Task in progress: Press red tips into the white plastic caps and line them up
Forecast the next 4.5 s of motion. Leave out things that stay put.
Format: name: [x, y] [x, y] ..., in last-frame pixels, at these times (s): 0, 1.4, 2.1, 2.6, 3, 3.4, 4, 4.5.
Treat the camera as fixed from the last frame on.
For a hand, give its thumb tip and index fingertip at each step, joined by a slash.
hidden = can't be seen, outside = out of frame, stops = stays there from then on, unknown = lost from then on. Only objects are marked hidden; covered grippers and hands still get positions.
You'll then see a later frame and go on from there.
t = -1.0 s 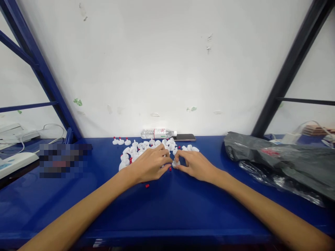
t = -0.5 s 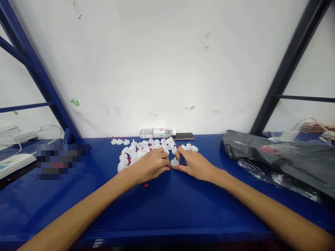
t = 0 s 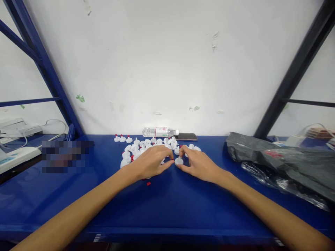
white plastic nozzle cap: [179, 161] [175, 165] [108, 137] [111, 138] stops
small red tip: [173, 160] hidden [109, 132] hidden hidden hidden [110, 135] [110, 135]
white plastic nozzle cap: hidden hidden hidden hidden [187, 154] [186, 152] [186, 151] [188, 146]
left hand: [173, 163]/[173, 161] [177, 162]/[183, 159] [110, 133]/[109, 132] [111, 136]/[111, 135] [112, 136]/[112, 135] [113, 136]/[112, 136] [110, 139]/[111, 136] [144, 144]/[144, 147]
right hand: [179, 164]/[181, 158] [176, 168]/[173, 143] [180, 161]/[173, 145] [181, 161]/[172, 147] [192, 146]/[189, 144] [186, 157]/[190, 154] [187, 153]/[186, 149] [188, 148]/[188, 144]

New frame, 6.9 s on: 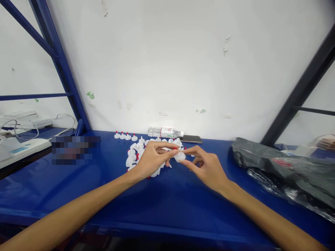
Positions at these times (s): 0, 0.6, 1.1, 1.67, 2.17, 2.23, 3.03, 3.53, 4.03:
white plastic nozzle cap: [180, 157] [133, 140] [138, 140] stops
small red tip: [178, 149] [134, 135] [136, 135] [138, 134] hidden hidden hidden [139, 135] [139, 135]
left hand: [179, 150]/[179, 148] [135, 137]/[136, 137] [138, 137]/[139, 136] [138, 136]/[138, 135] [140, 134]/[140, 127] [141, 132]/[141, 128] [159, 144]/[156, 151] [147, 175]/[148, 175] [148, 178]/[148, 180]
right hand: [182, 161]/[183, 154] [189, 155]/[185, 151] [189, 156]/[184, 154] [188, 157]/[183, 156] [188, 156]/[183, 156] [189, 155]/[184, 153] [194, 155]/[192, 150] [191, 154]/[191, 151] [190, 156]/[190, 152]

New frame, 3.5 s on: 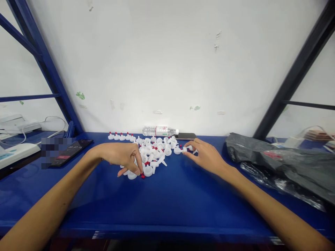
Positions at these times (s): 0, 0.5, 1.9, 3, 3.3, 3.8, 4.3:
white plastic nozzle cap: [185, 149] [184, 151] [176, 160] [175, 158] [161, 142] [112, 141] hidden
small red tip: [142, 176] hidden [169, 158] [170, 157] hidden hidden hidden
left hand: [141, 176]/[142, 175] [142, 179]/[143, 180] [169, 160]/[170, 160] [172, 158]/[171, 159] [157, 140]/[157, 141] [108, 140]/[110, 141] unknown
right hand: [186, 152]/[186, 148] [185, 154]/[185, 150] [176, 166]/[179, 159] [177, 165]/[176, 156] [183, 156]/[178, 150] [183, 157]/[177, 155] [182, 159]/[176, 157]

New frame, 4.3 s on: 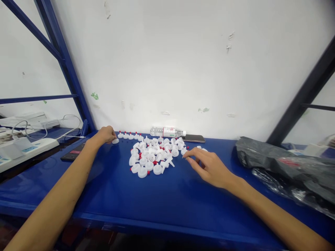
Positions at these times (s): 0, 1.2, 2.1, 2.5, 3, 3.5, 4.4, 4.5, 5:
white plastic nozzle cap: hidden hidden [211, 142] [204, 143] [198, 147] [196, 148] [124, 143] [123, 143] [125, 139]
small red tip: hidden [204, 162] [195, 152] [189, 145] [191, 148] [192, 147] hidden hidden hidden
right hand: [190, 161]/[184, 158] [205, 149]/[204, 150] [210, 140]/[208, 140] [201, 142]/[196, 141] [197, 151]/[193, 145] [197, 152]/[192, 144] [198, 140]/[192, 138] [197, 141]/[192, 138] [201, 137]/[197, 138]

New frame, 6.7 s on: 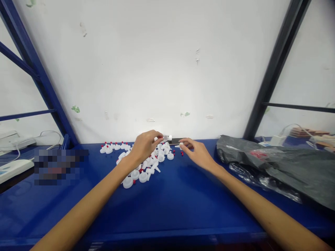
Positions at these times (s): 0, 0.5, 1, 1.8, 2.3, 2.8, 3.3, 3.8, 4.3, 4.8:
white plastic nozzle cap: [181, 146] [174, 150] [172, 153] hidden hidden hidden hidden [115, 151] stops
small red tip: [163, 137] [167, 150] [167, 151] hidden hidden hidden hidden [114, 147] stops
white plastic nozzle cap: [170, 156] [170, 156] [170, 156] [170, 156] [170, 156] [170, 156] [169, 158] [183, 143] [185, 142] [186, 142]
small red tip: hidden hidden hidden hidden hidden [172, 154] [172, 154] [172, 154] [176, 154] [180, 154]
left hand: [163, 141]/[163, 140] [167, 152]/[169, 151] [168, 153]/[171, 154] [128, 136]/[129, 138] unknown
right hand: [181, 145]/[179, 143] [176, 149]/[174, 149] [173, 154]/[172, 151] [179, 141]/[174, 144] [174, 147]/[171, 149] [185, 146]/[182, 146] [171, 159]/[167, 154] [185, 140]/[185, 142] stops

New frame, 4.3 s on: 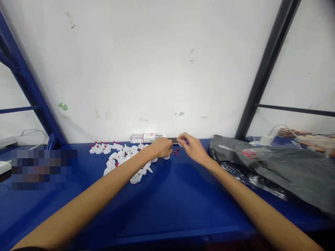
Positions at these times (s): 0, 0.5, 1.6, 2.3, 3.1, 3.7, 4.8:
white plastic nozzle cap: [180, 142] [180, 141] [171, 155] [170, 153] [172, 154] [169, 152] [169, 152]
small red tip: [170, 153] [175, 153] [163, 150] [166, 146] [169, 145] [119, 129] hidden
left hand: [170, 150]/[167, 153] [175, 155]/[174, 152] [164, 151]/[163, 155] [167, 148]/[168, 147] [172, 148]/[172, 148] [120, 131]/[122, 128] [118, 147]/[115, 144]
right hand: [179, 140]/[178, 141] [180, 139]/[178, 140] [167, 153]/[167, 155] [166, 151]/[169, 145] [170, 144]/[171, 143] [181, 134]/[177, 138] [179, 136]/[176, 140]

